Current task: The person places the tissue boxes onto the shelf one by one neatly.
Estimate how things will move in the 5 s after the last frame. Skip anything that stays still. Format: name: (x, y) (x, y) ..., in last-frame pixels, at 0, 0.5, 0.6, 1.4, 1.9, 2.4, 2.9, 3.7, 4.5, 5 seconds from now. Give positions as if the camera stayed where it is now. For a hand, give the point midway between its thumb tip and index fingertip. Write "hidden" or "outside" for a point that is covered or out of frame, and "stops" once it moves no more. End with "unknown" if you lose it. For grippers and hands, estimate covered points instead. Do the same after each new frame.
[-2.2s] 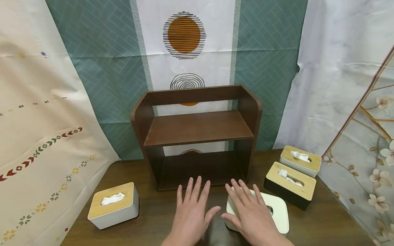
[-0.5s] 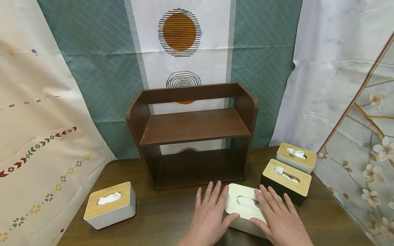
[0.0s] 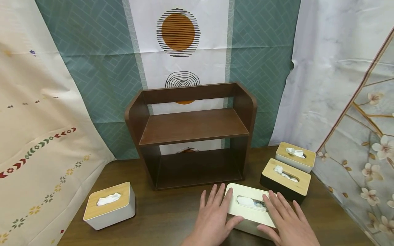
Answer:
cream plastic tissue box: (252, 209) (252, 209) (252, 209) (252, 209) (250, 207) (244, 202) (238, 197) (229, 189) (221, 178) (219, 172)
left hand: (236, 202) (237, 205) (236, 205) (236, 206) (233, 204) (228, 201) (222, 196) (213, 189) (207, 179) (205, 174)
right hand: (258, 212) (264, 214) (265, 214) (266, 215) (264, 212) (259, 207) (253, 201) (243, 191) (234, 179) (231, 172)

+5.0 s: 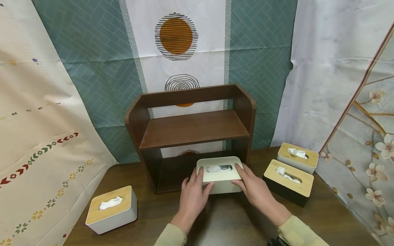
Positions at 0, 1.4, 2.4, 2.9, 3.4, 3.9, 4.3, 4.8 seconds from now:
cream plastic tissue box: (220, 174) (217, 167) stops
left hand: (206, 176) (204, 168) (204, 168) (204, 167) (197, 173) (183, 180) (169, 184) (147, 188)
right hand: (232, 174) (228, 166) (228, 166) (225, 167) (215, 173) (198, 182) (184, 189) (169, 193)

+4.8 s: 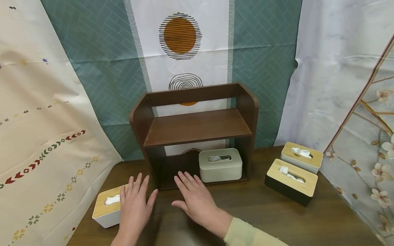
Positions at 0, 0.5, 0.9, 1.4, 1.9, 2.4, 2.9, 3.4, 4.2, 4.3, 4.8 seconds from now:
light gray square tissue box with wooden lid: (115, 206) (115, 206) (115, 206) (115, 206) (115, 206) (115, 206) (118, 204) (119, 205) (129, 203) (132, 203) (142, 201)
left hand: (151, 185) (134, 189) (122, 192) (107, 199) (106, 202) (104, 204) (103, 206) (104, 208) (115, 205) (118, 205) (130, 202)
right hand: (172, 190) (160, 195) (151, 199) (139, 205) (134, 210) (129, 214) (125, 217) (123, 216) (135, 213) (138, 213) (149, 212)

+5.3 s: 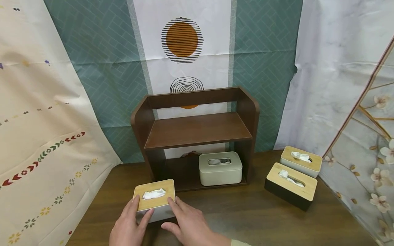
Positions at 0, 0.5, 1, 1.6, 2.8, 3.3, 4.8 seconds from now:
light gray square tissue box with wooden lid: (155, 201) (166, 197) (175, 191) (181, 186) (181, 179) (179, 176) (178, 174)
left hand: (143, 204) (154, 199) (164, 194) (170, 189) (172, 185) (171, 184) (197, 183)
right hand: (162, 212) (174, 207) (183, 200) (189, 193) (188, 189) (187, 187) (210, 191)

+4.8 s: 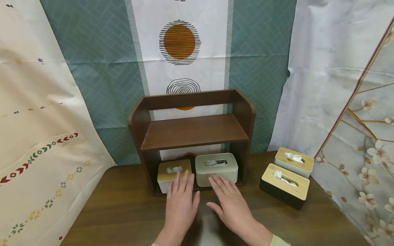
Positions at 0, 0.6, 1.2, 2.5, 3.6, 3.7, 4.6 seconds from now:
left hand: (194, 184) (219, 183) (229, 182) (264, 185) (270, 182) stops
right hand: (207, 192) (232, 190) (248, 190) (286, 193) (298, 196) (298, 196) (296, 198)

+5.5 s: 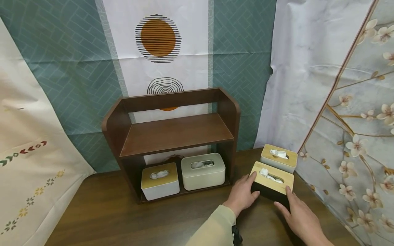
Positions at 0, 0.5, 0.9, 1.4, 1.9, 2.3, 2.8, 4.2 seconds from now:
black tissue box with wooden lid: (272, 182) (272, 183) (272, 182) (268, 182) (265, 183) (260, 182) (254, 180) (230, 167)
left hand: (257, 182) (259, 184) (258, 183) (252, 183) (249, 185) (244, 185) (236, 185) (211, 177)
right hand: (280, 195) (283, 194) (285, 192) (282, 190) (282, 189) (278, 187) (272, 185) (250, 173)

